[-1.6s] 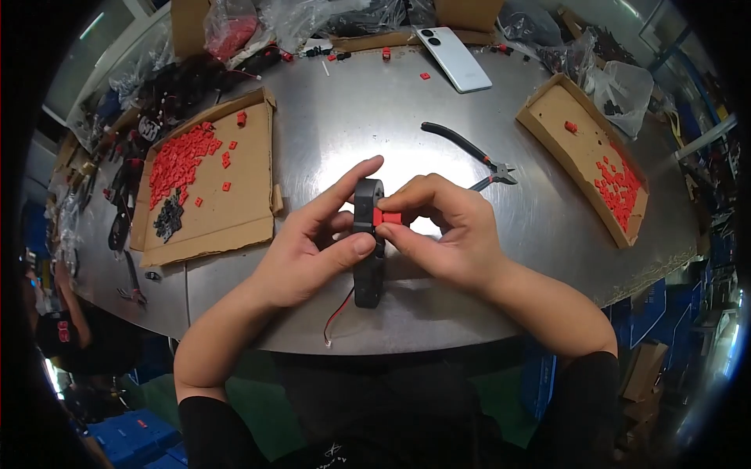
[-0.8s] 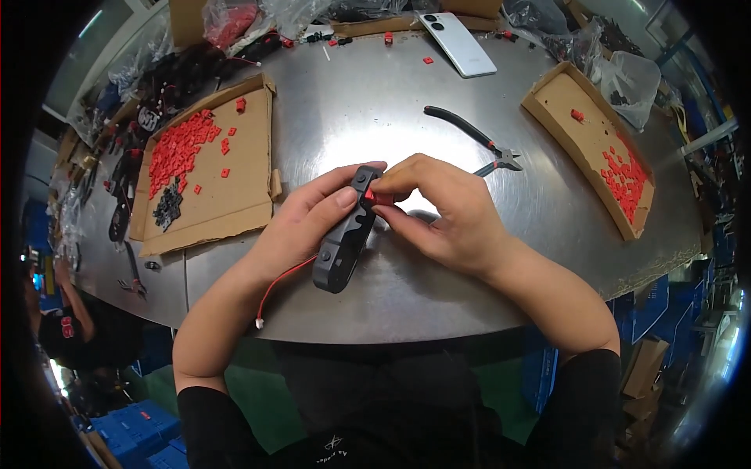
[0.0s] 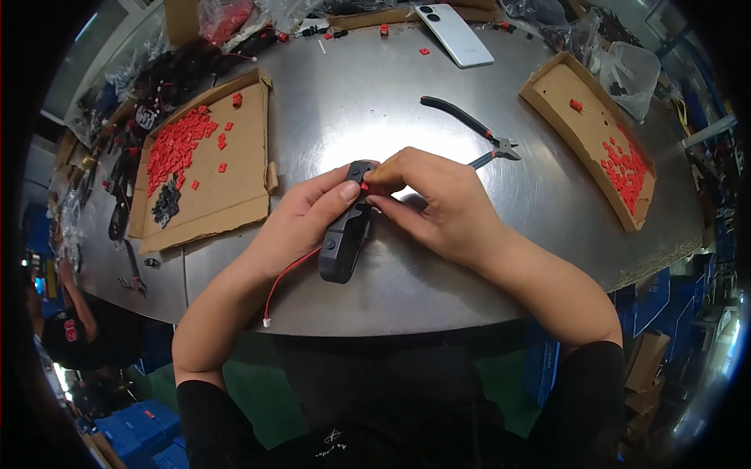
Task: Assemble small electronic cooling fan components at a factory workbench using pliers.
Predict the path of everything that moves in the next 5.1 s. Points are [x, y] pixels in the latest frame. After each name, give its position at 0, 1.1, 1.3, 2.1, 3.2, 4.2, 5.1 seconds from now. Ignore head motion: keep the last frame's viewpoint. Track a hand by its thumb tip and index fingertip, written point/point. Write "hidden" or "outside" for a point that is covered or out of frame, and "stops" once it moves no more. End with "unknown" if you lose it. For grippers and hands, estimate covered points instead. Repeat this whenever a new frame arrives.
black fan housing with red wire: [347, 223] [354, 237] [356, 212] [372, 211] [364, 204] [399, 192] [414, 204]
red push switch: [365, 188] [343, 201] [337, 179] hidden hidden hidden hidden
left hand: [354, 183]/[376, 172] [373, 232]/[357, 196] [370, 192]/[354, 182] [346, 171]/[345, 200] [336, 185]/[347, 200] [382, 167]/[382, 198] [407, 188]/[393, 207]
right hand: [381, 202]/[375, 182] [393, 233]/[358, 189] [379, 241]/[346, 171] [393, 207]/[356, 179] [373, 239]/[369, 178] [404, 191]/[389, 168] [411, 191]/[406, 171]

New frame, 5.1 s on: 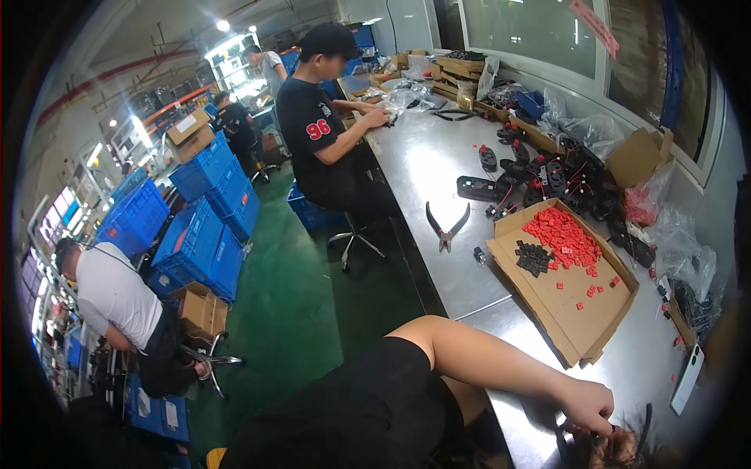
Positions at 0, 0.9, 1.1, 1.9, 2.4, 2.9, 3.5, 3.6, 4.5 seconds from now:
black fan housing with red wire: [596, 440] [595, 444] [594, 443] [595, 468] [582, 448] [581, 448] [578, 446] [578, 447] [591, 460]
left hand: [603, 430]/[583, 428] [581, 463]/[590, 448] [571, 459]/[587, 437] [572, 465]/[584, 444] [562, 458]/[584, 422] [561, 459]/[586, 429] [559, 460]/[585, 430] [559, 460]/[584, 429] [572, 467]/[596, 440]
right hand: [607, 434]/[616, 425] [598, 443]/[609, 436] [601, 437]/[613, 429] [584, 464]/[603, 444] [568, 468]/[596, 437] outside/[595, 440] outside/[593, 441] outside/[593, 441] [603, 452]/[619, 426]

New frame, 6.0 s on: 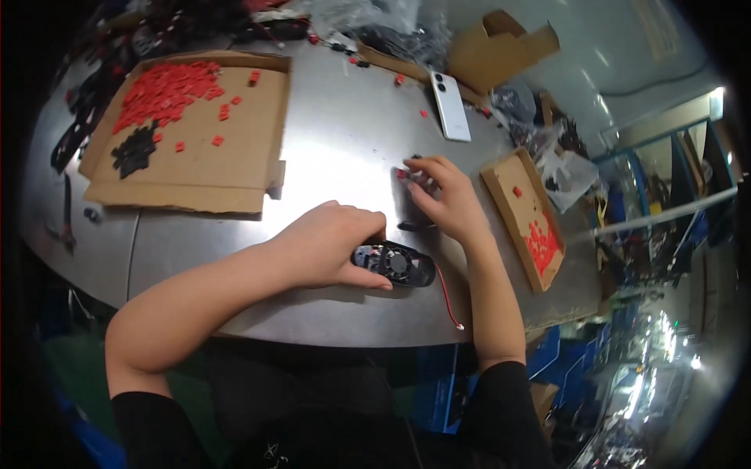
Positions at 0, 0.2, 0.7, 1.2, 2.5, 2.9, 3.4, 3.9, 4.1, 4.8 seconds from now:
black fan housing with red wire: [393, 264] [394, 263] [389, 263] [394, 263] [375, 260] [375, 259] [379, 263] [385, 262] [385, 264] [390, 260]
small red square clip: [401, 175] [398, 176] [394, 180] [399, 185] [380, 247] [380, 247] [381, 250] [380, 252] [374, 251] [372, 250]
right hand: [414, 185]/[413, 167] [404, 185]/[413, 175] [397, 188]/[404, 180] [405, 192]/[412, 185] [392, 261]/[392, 251] [394, 260]/[394, 252] [396, 261]/[396, 253] [394, 273]/[392, 258] [389, 284]/[388, 261] [429, 242]/[411, 178]

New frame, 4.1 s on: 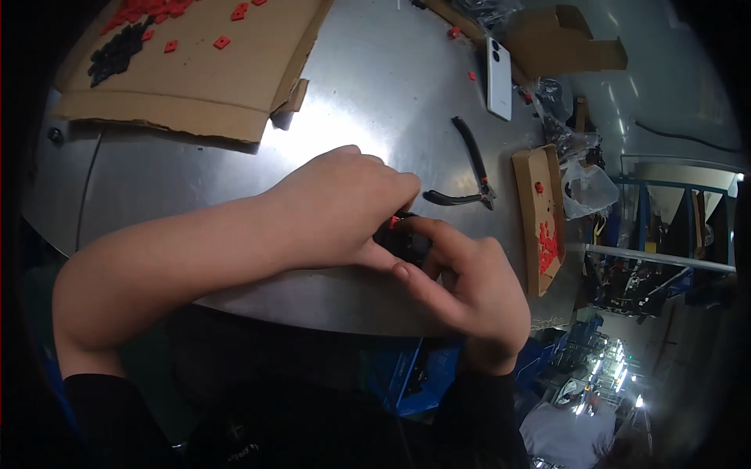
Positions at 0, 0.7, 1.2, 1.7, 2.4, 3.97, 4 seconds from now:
black fan housing with red wire: [404, 239] [411, 235] [416, 235] [415, 236] [413, 238] [391, 218] [383, 203]
small red square clip: [395, 220] [392, 219] [397, 219] [399, 221] hidden [423, 208] [416, 196]
black-handled cutting pliers: [472, 176] [472, 176] [540, 266] [494, 238] [474, 239] [475, 260] [463, 258]
left hand: [393, 261]/[383, 208] [393, 264]/[382, 202] [403, 261]/[384, 208] [404, 263]/[393, 211] [407, 261]/[405, 212] [402, 196]/[446, 134] [403, 189]/[441, 139]
right hand: [407, 266]/[409, 236] [449, 220]/[452, 143] [620, 299]/[594, 234] [585, 265]/[543, 182] [588, 243]/[492, 196] [438, 241]/[417, 233] [435, 243]/[414, 233]

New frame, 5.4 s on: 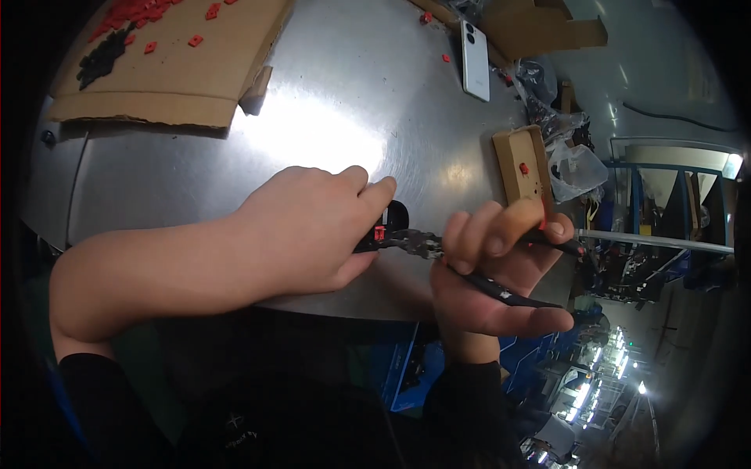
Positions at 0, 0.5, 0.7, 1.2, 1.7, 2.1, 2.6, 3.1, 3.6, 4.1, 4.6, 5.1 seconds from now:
black fan housing with red wire: [378, 227] [387, 227] [388, 228] [396, 225] [381, 221] [367, 235] [379, 213] [391, 218] [394, 219] [380, 211] [381, 213] [385, 228]
small red square clip: [380, 233] hidden hidden hidden hidden hidden [382, 220] [381, 219] [379, 218] [378, 216] [379, 219] [379, 235]
black-handled cutting pliers: [475, 256] [461, 265] [459, 259] [439, 289] [464, 211] [452, 233] [499, 215] [465, 240] [459, 243] [445, 262] [450, 250] [455, 280]
left hand: [361, 255]/[375, 190] [357, 257]/[383, 184] [354, 251]/[376, 185] [353, 249]/[380, 181] [357, 220]/[365, 193] [345, 231]/[346, 209] [368, 238]/[364, 186] [361, 230]/[383, 171] [360, 224]/[383, 169] [370, 229]/[351, 192] [369, 233]/[353, 193] [358, 248]/[367, 191]
right hand: [574, 350]/[557, 229] [533, 390]/[536, 257] [523, 385]/[530, 249] [457, 408]/[478, 267] [581, 229]/[472, 221] [547, 244]/[460, 275] [601, 279]/[550, 168] [543, 312]/[475, 200] [536, 349]/[487, 213] [500, 341]/[457, 264] [525, 343]/[494, 237] [520, 344]/[458, 278]

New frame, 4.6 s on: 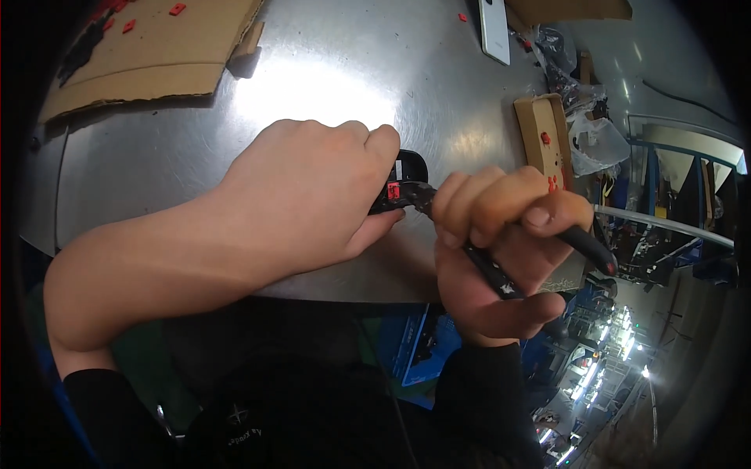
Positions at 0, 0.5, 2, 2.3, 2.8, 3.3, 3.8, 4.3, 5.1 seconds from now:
black fan housing with red wire: [395, 184] [400, 201] [370, 192] [368, 194] [366, 197] [360, 200] [331, 135] [368, 50] [405, 149]
small red square clip: [393, 191] [394, 209] [375, 199] [378, 202] [374, 207] [368, 207] hidden hidden [372, 133]
black-handled cutting pliers: [487, 232] [492, 270] [504, 278] [517, 261] [500, 260] [492, 162] [389, 141] [398, 155] [487, 133]
left hand: [383, 207]/[362, 161] [369, 224]/[379, 159] [356, 222]/[371, 145] [365, 222]/[370, 149] [361, 227]/[363, 157] [341, 225]/[381, 159] [298, 147]/[357, 47] [337, 88]/[352, 2] [371, 195]/[396, 107]
right hand: [568, 347]/[540, 218] [563, 348]/[496, 267] [523, 367]/[483, 247] [524, 384]/[522, 228] [547, 367]/[494, 240] [458, 167]/[471, 102] [388, 172]/[383, 131] [380, 134]/[374, 119] [472, 127]/[470, 97]

